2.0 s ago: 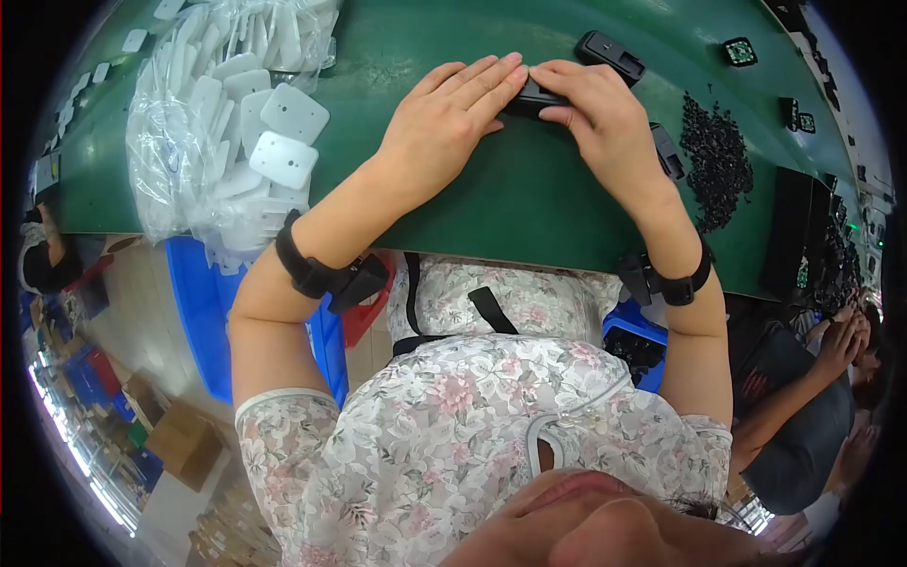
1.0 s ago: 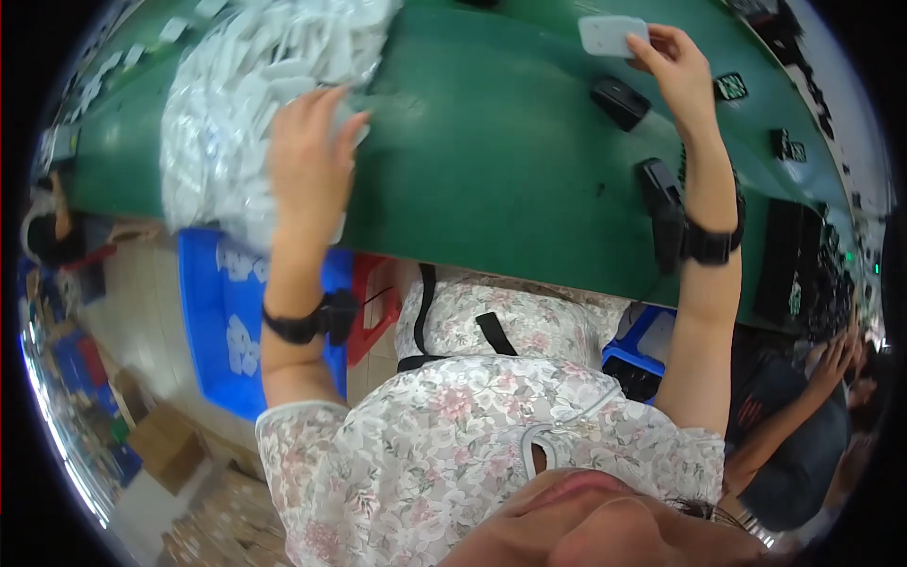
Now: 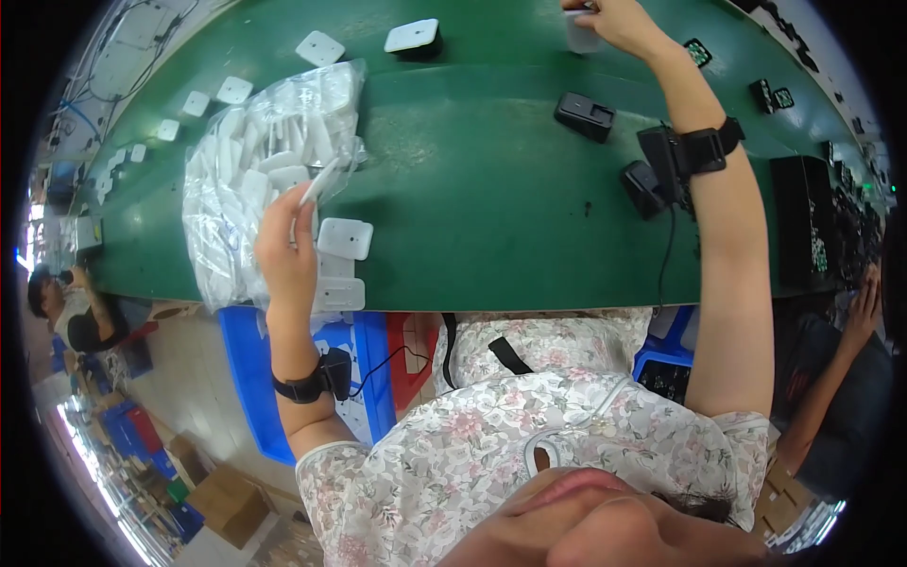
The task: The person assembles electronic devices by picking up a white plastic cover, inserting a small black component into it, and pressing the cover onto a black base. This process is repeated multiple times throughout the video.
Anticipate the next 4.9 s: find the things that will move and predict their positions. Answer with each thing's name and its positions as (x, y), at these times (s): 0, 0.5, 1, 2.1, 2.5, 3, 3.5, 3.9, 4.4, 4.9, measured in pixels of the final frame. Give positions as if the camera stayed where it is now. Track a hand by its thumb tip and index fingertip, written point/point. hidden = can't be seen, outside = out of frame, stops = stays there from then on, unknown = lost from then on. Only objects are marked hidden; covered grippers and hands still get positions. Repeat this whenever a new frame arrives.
black device with white cover: (584, 30) (584, 31) outside stops
black device with white cover: (412, 38) (412, 38) (408, 26) outside outside outside (430, 9) (424, 11) (422, 13) (409, 7)
white plastic cover: (320, 181) (334, 189) (464, 223) (480, 228) (456, 199) (532, 236) (519, 230) stops
left hand: (303, 204)/(307, 186) (330, 212)/(330, 193) (451, 241)/(451, 220) (467, 250)/(471, 225) (448, 227)/(454, 210) (531, 204)/(507, 183) outside outside outside/(389, 2) (509, 189)/(504, 125)
right hand: (585, 24)/(571, 3) (604, 34)/(564, 8) (441, 53)/(437, 6) (468, 17)/(418, 38) outside (564, 219)/(561, 204) (566, 215)/(570, 207) (567, 213)/(568, 209) (568, 212)/(569, 207) (622, 215)/(630, 193)

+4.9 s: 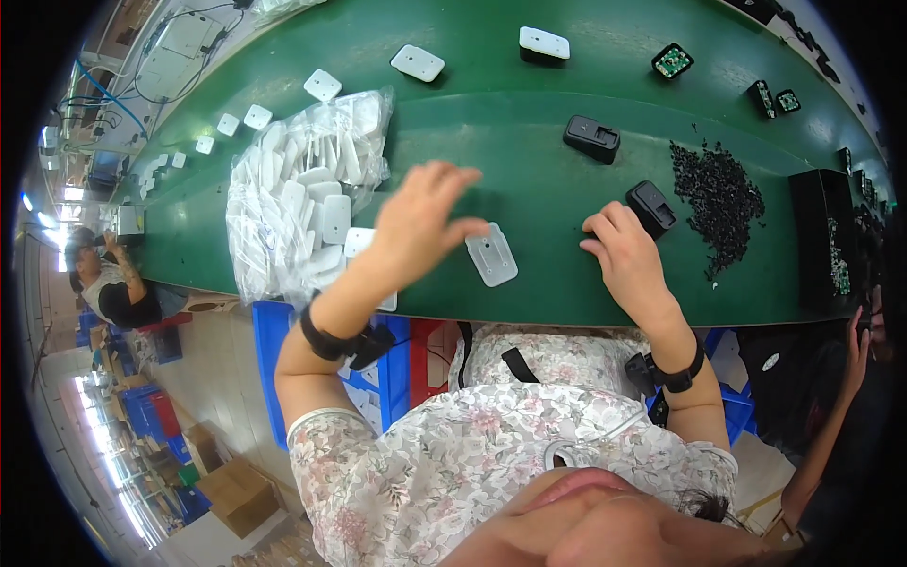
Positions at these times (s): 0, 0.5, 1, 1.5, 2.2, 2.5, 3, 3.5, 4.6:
black device with white cover: (417, 62) (417, 62) (417, 70) (421, 76) (440, 139) (449, 145) (447, 152) (411, 35) (388, 52)
left hand: (481, 224)/(475, 172) (388, 44)/(374, 35) (413, 50)/(410, 59) (414, 80)/(404, 50) (423, 137)/(419, 103) (445, 155)/(429, 110) (435, 164)/(427, 122) (396, 21)/(390, 30) (491, 264)/(489, 215)
right hand: (587, 245)/(592, 225) (498, 146)/(502, 129) (415, 88)/(422, 55) (422, 68)/(425, 43) (447, 123)/(440, 93) (468, 143)/(460, 102) (448, 161)/(455, 109) (632, 138)/(629, 126) (589, 233)/(588, 224)

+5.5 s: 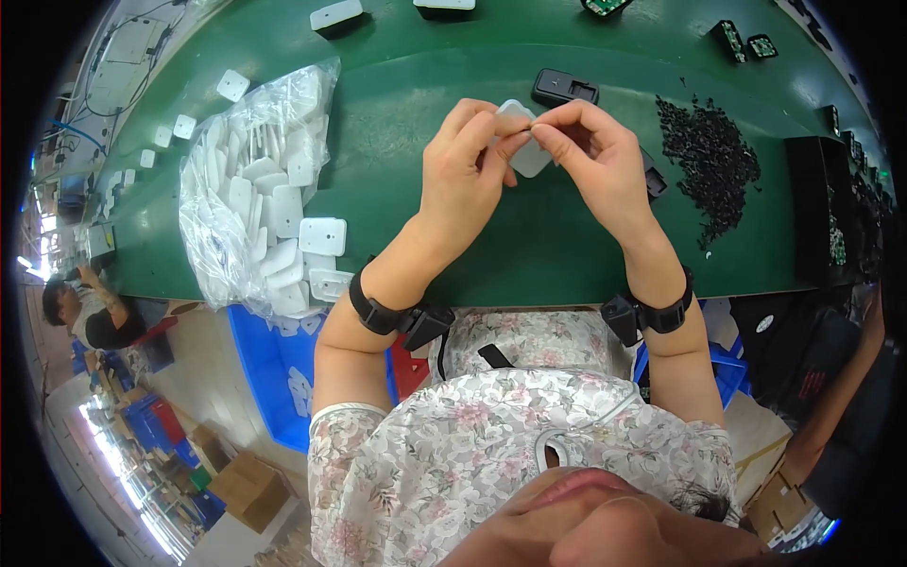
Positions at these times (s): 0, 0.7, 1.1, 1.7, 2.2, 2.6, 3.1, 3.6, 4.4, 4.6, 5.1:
white plastic cover: (522, 139) (531, 124) (541, 130) (461, 120) (468, 124) (456, 145) hidden hidden (480, 59) (482, 25) outside
black device base: (564, 89) (564, 89) (564, 89) (572, 87) (568, 80) (488, 133) (474, 140) (486, 113) (464, 33) hidden hidden
white plastic cover: (322, 235) (322, 235) (322, 235) (322, 235) (322, 235) (322, 235) (322, 235) (322, 235) (322, 235) (322, 235) (358, 228)
small black component: (529, 128) (522, 135) (530, 132) (454, 111) hidden hidden hidden hidden hidden hidden hidden
left hand: (515, 132)/(521, 126) (521, 142)/(520, 129) (526, 134)/(534, 128) (440, 99)/(451, 88) (474, 131)/(452, 94) (442, 150)/(458, 105) (440, 171)/(467, 127) (474, 132)/(459, 96) (452, 152)/(436, 114) (391, 187)/(370, 150) (360, 262)/(345, 220)
right hand: (538, 131)/(539, 129) (536, 141)/(545, 139) (545, 138)/(563, 119) (569, 95)/(581, 63) (578, 92)/(575, 56) (514, 132)/(494, 103) (506, 138)/(476, 115) (500, 101)/(493, 75) (481, 48)/(473, 20) (493, 19)/outside outside

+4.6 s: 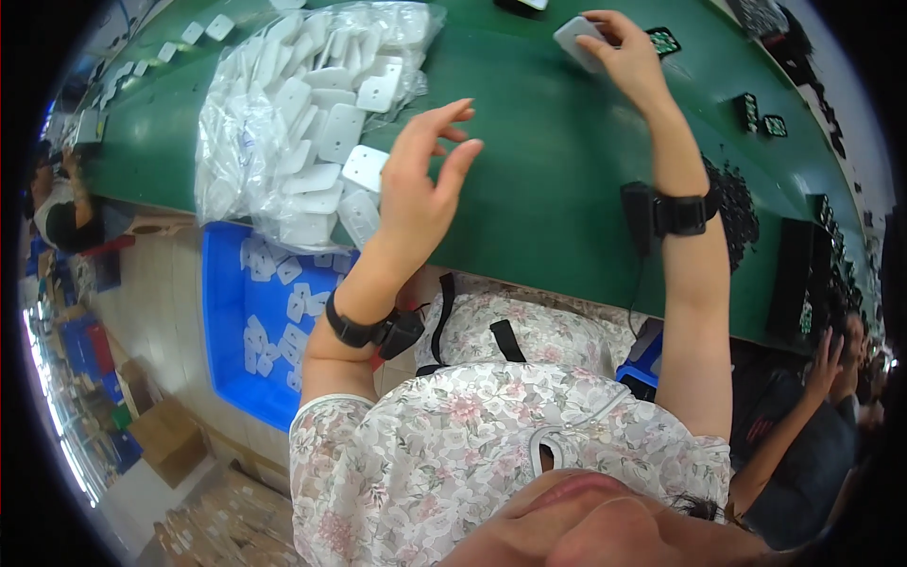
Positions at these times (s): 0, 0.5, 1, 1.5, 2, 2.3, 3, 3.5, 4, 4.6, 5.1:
white plastic cover: (582, 43) (606, 32) (534, 7) stops
white plastic cover: (366, 169) (398, 175) (431, 121) (447, 73) (620, 142) (596, 129) (599, 130) (603, 154) (611, 142) (614, 148) (590, 131)
small black component: hidden hidden hidden hidden hidden hidden hidden (609, 152) (605, 148) (610, 151) (584, 124)
left hand: (469, 142)/(465, 101) (389, 211)/(395, 162) (421, 132)/(429, 115) (442, 85)/(439, 72) (608, 118)/(599, 120) (584, 117)/(579, 115) (583, 152)/(594, 146) (589, 154)/(599, 152) (591, 160)/(594, 143) (600, 152)/(593, 153) (564, 101)/(570, 109)
right hand: (586, 41)/(589, 19) (608, 17)/(611, 16) (736, 154)/(740, 136) (670, 210)/(689, 189) (697, 155)/(706, 156) (715, 158)/(722, 155) (624, 143)/(633, 140) (619, 163)/(626, 153) (616, 160)/(626, 162) (629, 156)/(647, 143) (608, 127)/(619, 127)

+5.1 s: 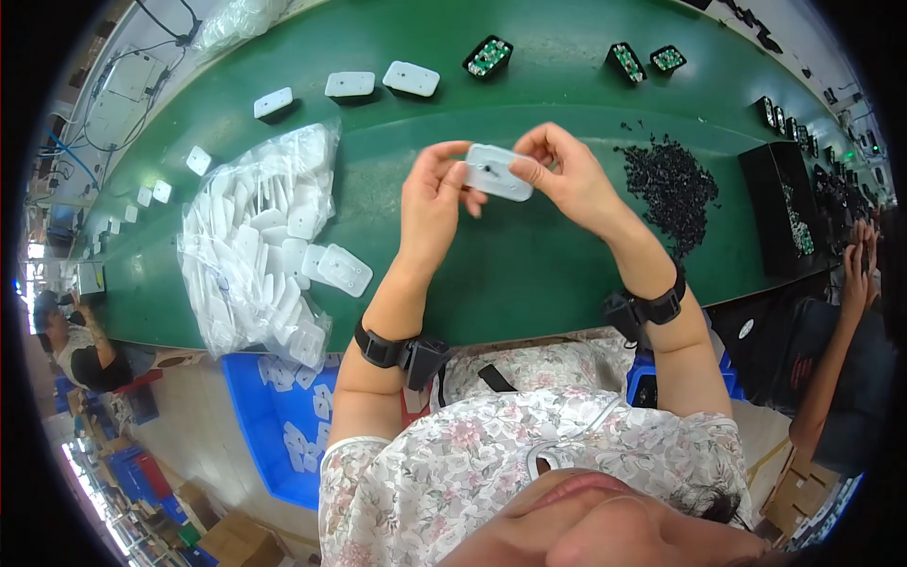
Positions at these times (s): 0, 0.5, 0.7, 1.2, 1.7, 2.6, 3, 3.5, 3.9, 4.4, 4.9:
white plastic cover: (497, 172) (471, 193) (464, 185) (458, 174) (461, 206) (471, 188) (476, 179) (467, 148) (489, 76) (510, 56) (479, 68)
black device base: (488, 57) (483, 59) (493, 100) (525, 238) (481, 191) (474, 207) (476, 150) (453, 119) (487, 92) (504, 72) (474, 84)
white plastic cover: (344, 271) (344, 271) (344, 271) (344, 271) (344, 271) (344, 271) (344, 271) (344, 271) (367, 269) (369, 269) (395, 209)
small black component: (489, 169) (467, 178) (459, 181) (458, 164) hidden hidden hidden hidden hidden hidden hidden
left hand: (462, 157)/(472, 161) (461, 169)/(446, 161) (479, 198)/(441, 164) (458, 192)/(435, 150) (448, 210)/(457, 167) (442, 234)/(460, 196) (465, 190)/(462, 177) (457, 220)/(452, 192) (337, 288)/(354, 241) (351, 276)/(358, 242) (377, 222)/(386, 194)
right hand: (511, 161)/(524, 154) (496, 63)/(489, 42) (505, 88)/(510, 76) (533, 252)/(519, 212) (494, 197)/(485, 166) (485, 215)/(472, 184) (495, 181)/(492, 159) (484, 123)/(491, 98) (503, 69)/(491, 52) (500, 46)/(514, 42) (659, 152)/(668, 136)

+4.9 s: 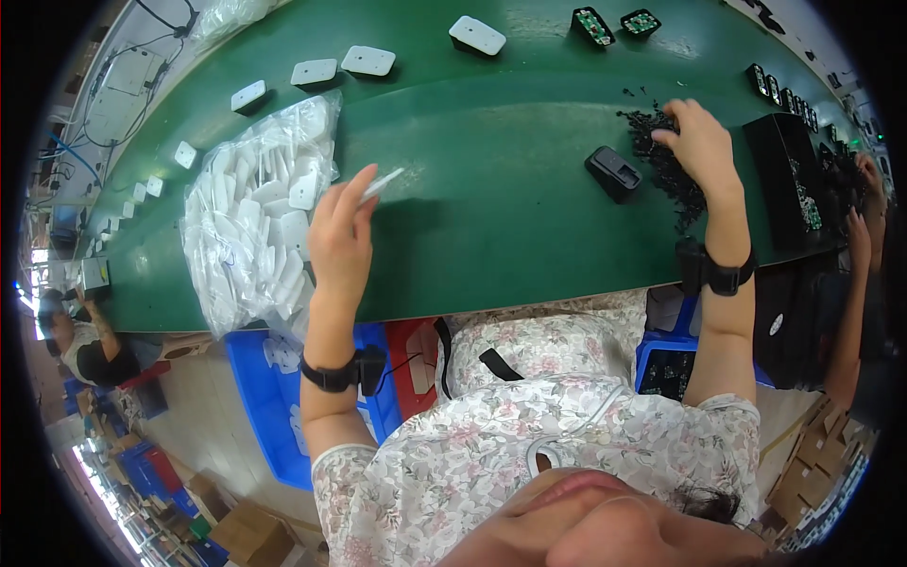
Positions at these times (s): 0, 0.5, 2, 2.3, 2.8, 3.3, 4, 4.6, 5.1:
white plastic cover: (380, 184) (391, 189) (507, 140) (507, 138) (502, 136) (517, 150) (510, 144) (494, 138) (508, 153)
small black component: hidden hidden (505, 152) (506, 150) (503, 143) (502, 143) (502, 144) (492, 136) (505, 147)
left hand: (366, 199)/(373, 170) (390, 207)/(390, 172) (492, 156)/(490, 127) (505, 159)/(502, 156) (495, 142)/(494, 145) (495, 151)/(504, 148) (478, 138)/(489, 129) (468, 124)/(476, 118) (486, 134)/(493, 130)
right hand: (661, 126)/(670, 109) (655, 136)/(664, 138) (522, 157)/(531, 152) (522, 148)/(533, 152) (523, 142)/(538, 132) (511, 162)/(533, 155) (505, 149)/(527, 142) (513, 133)/(510, 130) (506, 148)/(510, 138)

